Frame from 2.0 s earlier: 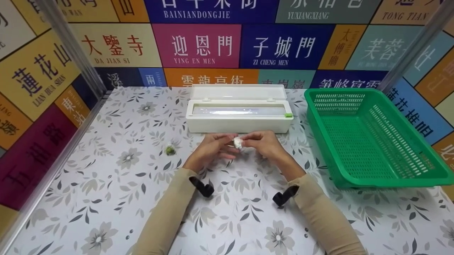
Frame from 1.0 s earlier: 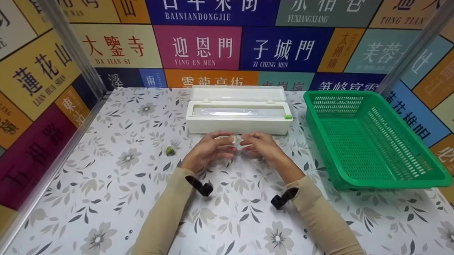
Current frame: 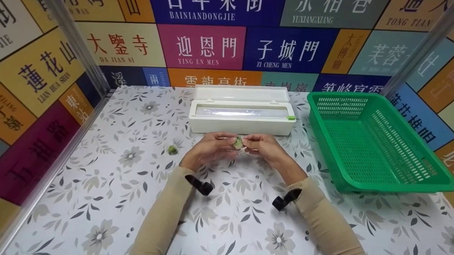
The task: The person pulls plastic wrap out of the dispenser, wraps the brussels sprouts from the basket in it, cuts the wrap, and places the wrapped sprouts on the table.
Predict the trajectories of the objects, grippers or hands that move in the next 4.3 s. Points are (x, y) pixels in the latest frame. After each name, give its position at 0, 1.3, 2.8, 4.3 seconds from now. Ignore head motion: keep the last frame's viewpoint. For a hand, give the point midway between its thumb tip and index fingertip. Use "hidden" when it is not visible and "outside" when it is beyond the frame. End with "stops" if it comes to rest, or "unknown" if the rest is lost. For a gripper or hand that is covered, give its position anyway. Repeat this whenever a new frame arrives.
brussels sprout in plastic wrap: (239, 144) (197, 155) (165, 158) (160, 160)
left hand: (240, 136) (198, 151) (168, 153) (163, 155)
right hand: (245, 138) (202, 153) (174, 156) (176, 156)

